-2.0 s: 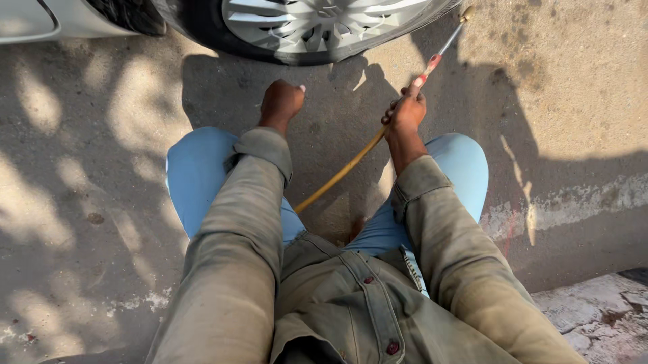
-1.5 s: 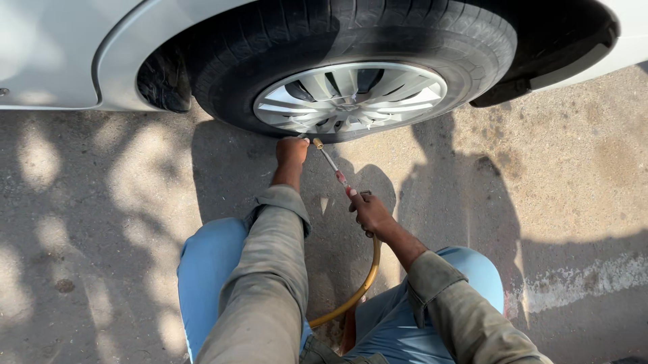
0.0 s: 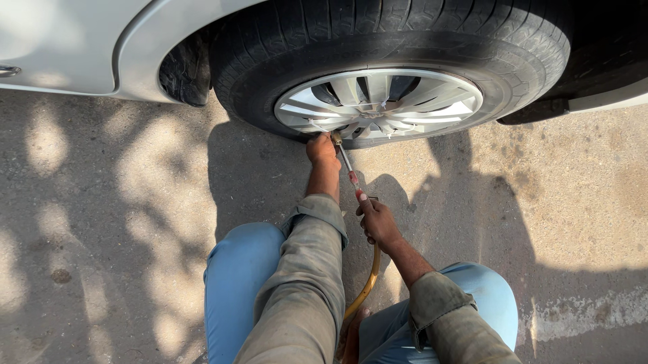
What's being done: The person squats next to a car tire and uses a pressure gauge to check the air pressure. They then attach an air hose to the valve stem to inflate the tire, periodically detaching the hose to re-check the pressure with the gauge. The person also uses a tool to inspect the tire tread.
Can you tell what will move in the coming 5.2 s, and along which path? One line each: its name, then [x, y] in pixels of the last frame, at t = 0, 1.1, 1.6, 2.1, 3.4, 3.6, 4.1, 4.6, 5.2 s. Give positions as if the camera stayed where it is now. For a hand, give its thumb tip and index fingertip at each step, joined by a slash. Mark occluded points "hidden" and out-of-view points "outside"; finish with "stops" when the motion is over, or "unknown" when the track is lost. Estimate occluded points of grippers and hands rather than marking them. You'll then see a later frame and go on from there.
yellow air hose with inflator nozzle: [357, 189] [358, 186] [350, 183] stops
round dial pressure gauge: [372, 200] [376, 197] [368, 190] [369, 188] [362, 189] [365, 186] [366, 186] [367, 190] [370, 191]
left hand: [328, 130]/[327, 131] [321, 135]/[324, 138] [326, 151]/[311, 146] [335, 142]/[316, 140] [335, 134]/[322, 142] [334, 134]/[322, 142] [331, 145]/[300, 140] [332, 174]/[307, 156] [342, 136]/[309, 135]
right hand: [363, 193]/[359, 216] [365, 190]/[359, 211] [356, 186]/[350, 204] [357, 184]/[350, 202] [351, 185]/[344, 203] stops

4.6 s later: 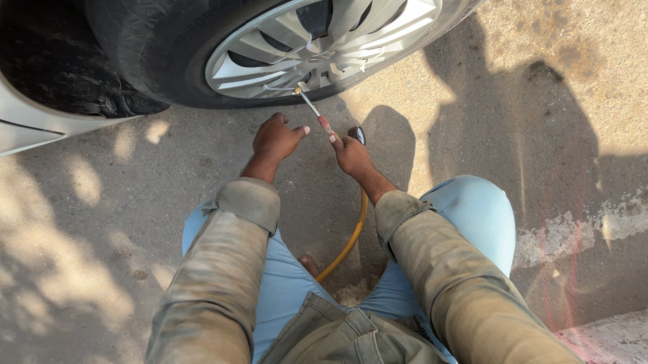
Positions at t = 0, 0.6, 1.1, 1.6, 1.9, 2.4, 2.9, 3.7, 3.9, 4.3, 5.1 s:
round dial pressure gauge: [357, 135] [359, 136] [355, 135] [347, 144] [351, 144] [358, 143] stops
left hand: [307, 132]/[281, 122] [305, 88]/[277, 99] [303, 85]/[276, 97] [302, 85]/[278, 96] [304, 84]/[279, 95] [303, 90]/[278, 99] [305, 91]/[282, 92] [304, 89]/[278, 99] stops

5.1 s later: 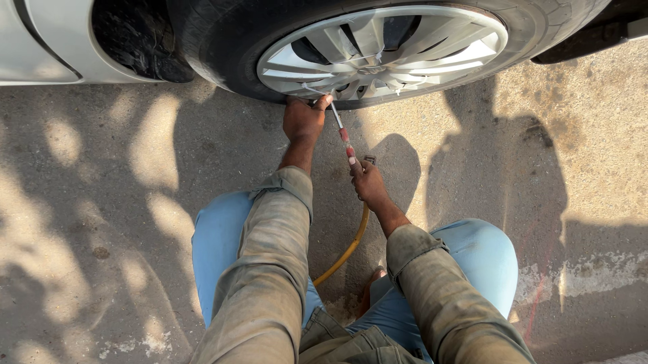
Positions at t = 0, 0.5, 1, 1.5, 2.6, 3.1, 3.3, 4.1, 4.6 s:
left hand: [331, 98]/[303, 99] [331, 100]/[303, 102] [331, 100]/[302, 101] [330, 99]/[302, 100] [329, 99]/[302, 100] [328, 99]/[301, 102] [329, 97]/[303, 98] [337, 130]/[322, 93] [335, 133]/[325, 96]

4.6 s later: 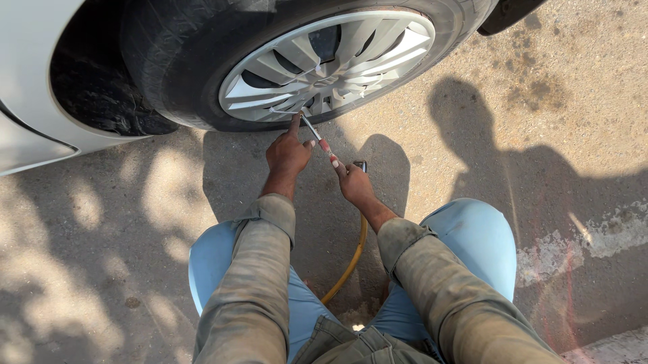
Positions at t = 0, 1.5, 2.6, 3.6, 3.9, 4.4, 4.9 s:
left hand: [314, 144]/[297, 112] [313, 144]/[291, 113] [303, 150]/[290, 111] [303, 150]/[291, 114] [303, 150]/[291, 115] [302, 151]/[290, 116] [308, 141]/[291, 115]

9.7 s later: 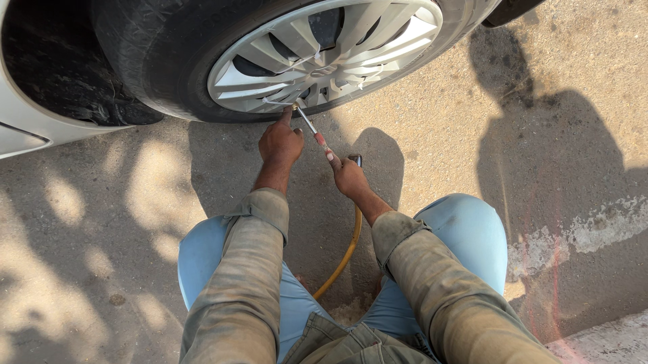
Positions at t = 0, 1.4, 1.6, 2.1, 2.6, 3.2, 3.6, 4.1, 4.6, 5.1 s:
yellow air hose with inflator nozzle: [326, 150] [326, 149] [326, 149] [326, 149] [327, 149] [321, 153] [306, 164] [321, 164] [337, 199] [337, 199]
round dial pressure gauge: [355, 161] [355, 160] [355, 160] [355, 160] [356, 158] [356, 160] [350, 163] [358, 156] [284, 149] [283, 143]
left hand: [299, 132]/[285, 105] [298, 131]/[285, 106] [299, 131]/[286, 107] [299, 132]/[286, 106] [298, 131]/[285, 105] [299, 132]/[284, 102] [301, 136]/[285, 103] [296, 138]/[286, 134] [276, 127]/[287, 149] [283, 129]/[284, 140]
right hand: [330, 155]/[337, 175] [330, 154]/[337, 174] [330, 154]/[337, 175] [330, 154]/[338, 174] [330, 153]/[338, 173] [328, 152]/[338, 173] [325, 156]/[336, 179] [336, 168]/[339, 164] [296, 112]/[295, 127] [289, 101]/[288, 111]

